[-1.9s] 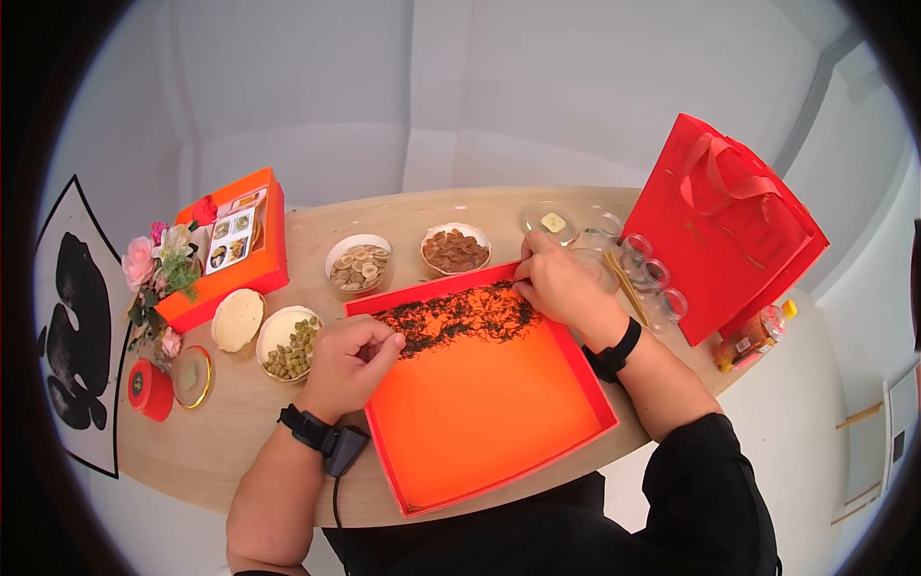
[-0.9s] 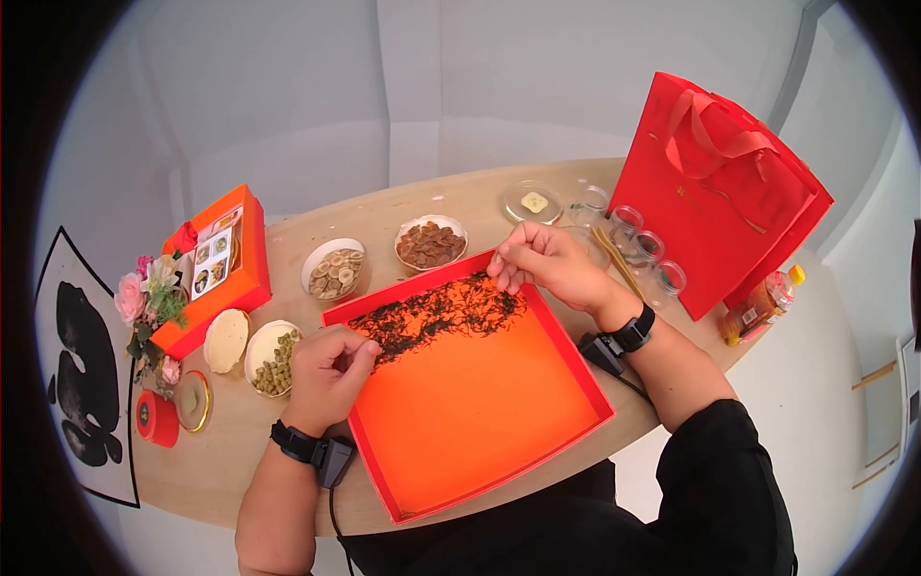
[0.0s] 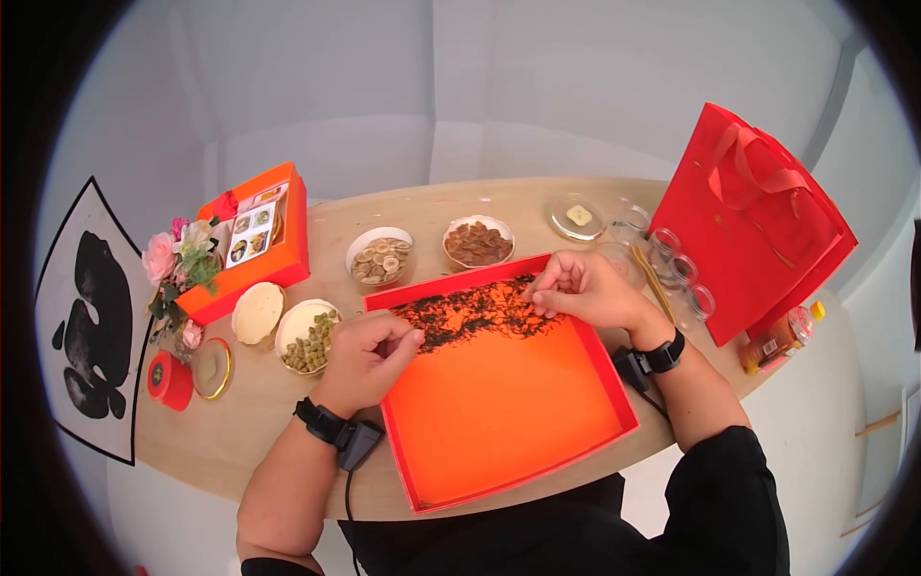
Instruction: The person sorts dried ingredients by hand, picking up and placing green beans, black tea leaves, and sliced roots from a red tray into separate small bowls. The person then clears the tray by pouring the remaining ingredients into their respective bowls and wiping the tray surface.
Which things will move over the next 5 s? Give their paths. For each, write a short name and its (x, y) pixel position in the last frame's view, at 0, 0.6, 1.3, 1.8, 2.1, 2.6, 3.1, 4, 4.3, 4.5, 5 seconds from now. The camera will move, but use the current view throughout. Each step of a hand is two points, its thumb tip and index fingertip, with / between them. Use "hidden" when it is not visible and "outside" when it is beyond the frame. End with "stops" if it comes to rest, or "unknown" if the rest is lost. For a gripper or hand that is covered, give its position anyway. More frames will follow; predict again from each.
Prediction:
left hand: (415, 335)/(407, 344) (417, 337)/(409, 345) (417, 336)/(411, 344) (417, 333)/(412, 342) (405, 323)/(412, 343) (403, 324)/(410, 302) (380, 334)/(404, 299) (353, 312)/(382, 291) (362, 319)/(375, 281) (360, 307)/(383, 279) (385, 302)/(385, 278)
right hand: (536, 297)/(541, 293) (430, 270)/(429, 261) (386, 230)/(399, 223) (549, 237)/(559, 248) (573, 257)/(578, 292) (567, 264)/(569, 303) (563, 270)/(567, 296) (561, 269)/(573, 304) (562, 269)/(567, 297) stops

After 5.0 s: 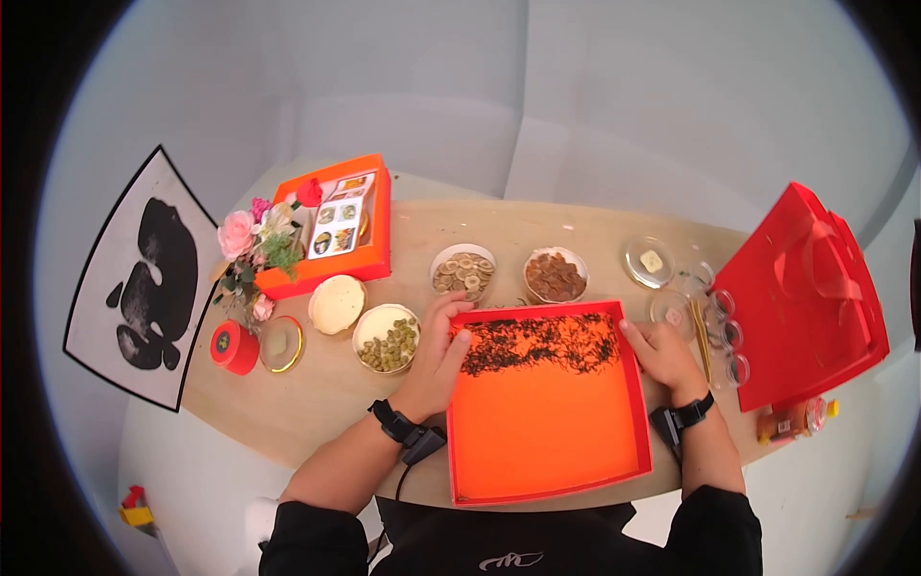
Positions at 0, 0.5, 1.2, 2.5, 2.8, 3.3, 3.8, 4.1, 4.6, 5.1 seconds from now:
red tray with orange base: (547, 402) (546, 400) (547, 401) (554, 408) (571, 404) (574, 408) (573, 409) (578, 408) (581, 402) (586, 397)
left hand: (468, 331)/(469, 304) (471, 334)/(471, 309) (475, 335)/(480, 316) (478, 339)/(482, 328) (468, 332)/(477, 323) (450, 323)/(476, 324) (445, 320)/(477, 325) (442, 317)/(477, 327) (445, 322)/(473, 326) (447, 325)/(472, 326)
right hand: (624, 324)/(625, 343) (623, 324)/(633, 352) (622, 324)/(631, 344) (649, 454)/(659, 460) (672, 453)/(685, 467) (679, 426)/(682, 460) (697, 412)/(684, 453) (738, 410)/(710, 436) (750, 477)/(720, 418) (730, 504)/(716, 401)

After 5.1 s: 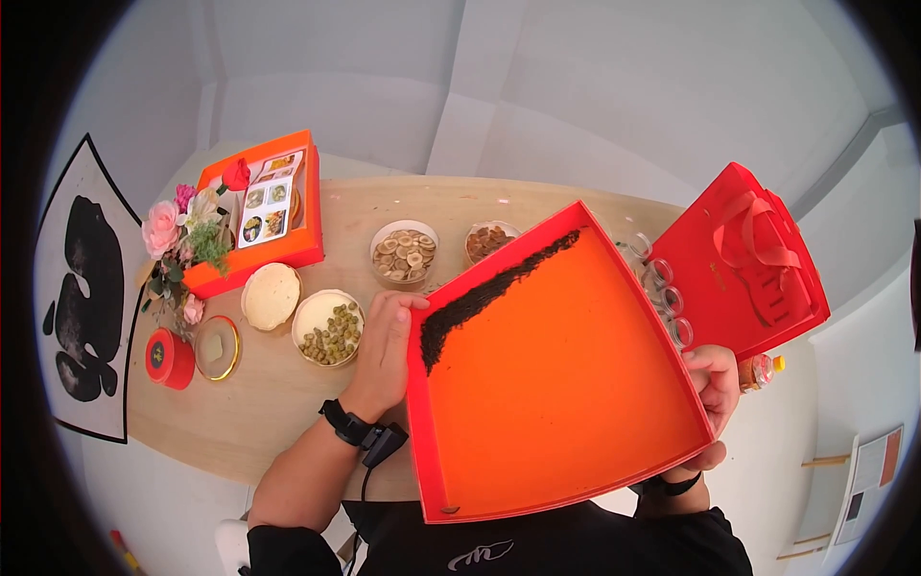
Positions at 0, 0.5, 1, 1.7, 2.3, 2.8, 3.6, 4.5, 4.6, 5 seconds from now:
red tray with orange base: (551, 369) (557, 364) (554, 371) (555, 370) (543, 386) (518, 399) stops
small dried root piece: (450, 510) (450, 510) (450, 510) (450, 510) (450, 510) (450, 510) (450, 510) (430, 406) (434, 408) (418, 272)
left hand: (400, 308)/(422, 307) (399, 308)/(422, 307) (404, 310)/(420, 303) (401, 308)/(424, 303) (417, 314)/(439, 309) stops
right hand: (722, 448)/(683, 360) (717, 402)/(690, 349) (693, 423)/(682, 386) (711, 403)/(686, 380) (680, 420)/(676, 393) (621, 428)/(624, 422) (452, 429)/(444, 410) (451, 419)/(448, 410) (458, 423)/(452, 415) (436, 280)/(438, 276)

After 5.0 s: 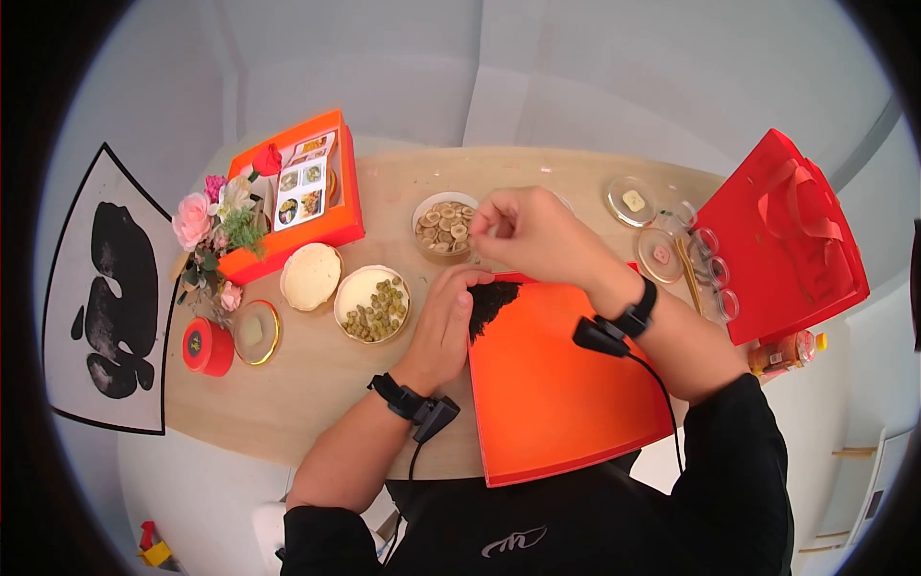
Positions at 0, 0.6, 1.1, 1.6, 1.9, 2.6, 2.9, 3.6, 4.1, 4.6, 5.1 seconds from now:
pinch of black tea leaves: hidden hidden hidden hidden hidden hidden hidden (547, 306) (536, 301) (524, 295) (486, 286)
left hand: (467, 289)/(487, 280) (490, 312)/(493, 281) (493, 321)/(524, 295) (486, 314)/(511, 294) (469, 304)/(488, 290) (464, 306)/(482, 294) (474, 306)/(487, 294) (496, 312)/(500, 295) (487, 307)/(490, 291) (486, 303)/(487, 285) (451, 296)/(450, 278)
right hand: (483, 250)/(485, 246) (618, 266)/(619, 264) (627, 279)/(632, 272) (623, 285)/(626, 281) stops

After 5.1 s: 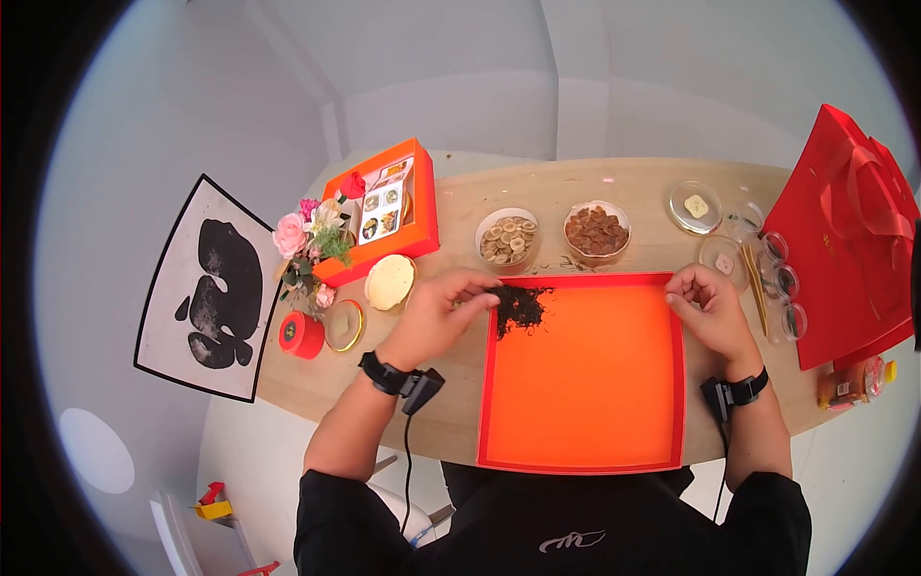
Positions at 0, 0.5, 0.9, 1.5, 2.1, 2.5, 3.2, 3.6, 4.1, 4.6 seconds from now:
paper bowl for tea leaves: (391, 282) (391, 282) (391, 282) (391, 282) (389, 283) (381, 284) (512, 346) (569, 383) (577, 387) (577, 387)
pinch of black tea leaves: (494, 292) (389, 268) (582, 390) stops
left hand: (491, 302)/(493, 286) (387, 273)/(384, 261) (383, 279)/(383, 271) (388, 289)/(370, 260) (401, 309)/(371, 261) (396, 310)/(362, 264) (513, 393)/(501, 302) (558, 423)/(563, 336) (527, 329)/(551, 313) (520, 326)/(535, 297)

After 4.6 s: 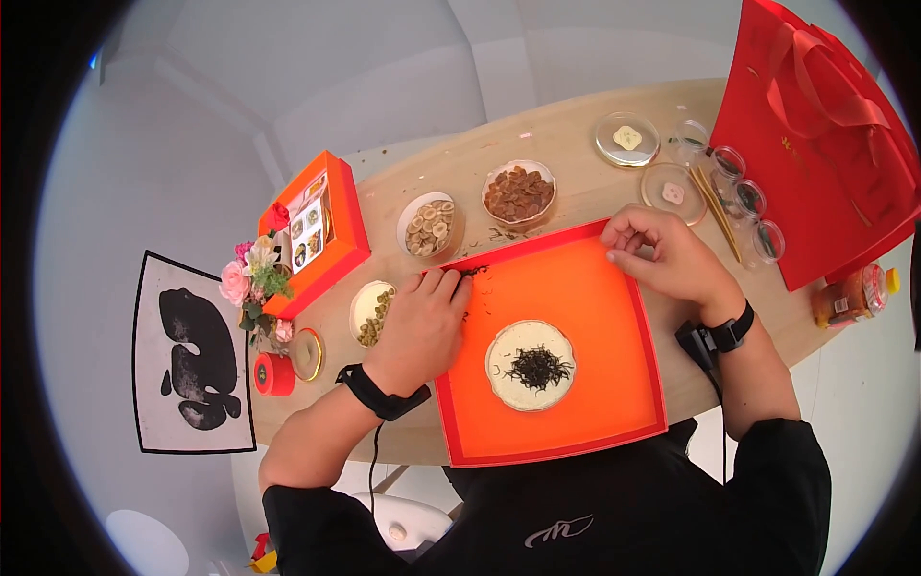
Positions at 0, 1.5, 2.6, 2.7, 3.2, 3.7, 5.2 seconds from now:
left hand: (457, 316)/(464, 282) (446, 297)/(455, 283) (525, 367)/(528, 350) (527, 371)/(532, 352) (520, 370)/(530, 346) (429, 290)/(438, 274) (390, 300)/(418, 266)
right hand: (615, 257)/(609, 246) (615, 260)/(610, 246) (615, 261)/(610, 247) (615, 261)/(610, 246) (615, 261)/(609, 247) (612, 257)/(606, 242) (453, 315)/(447, 291)

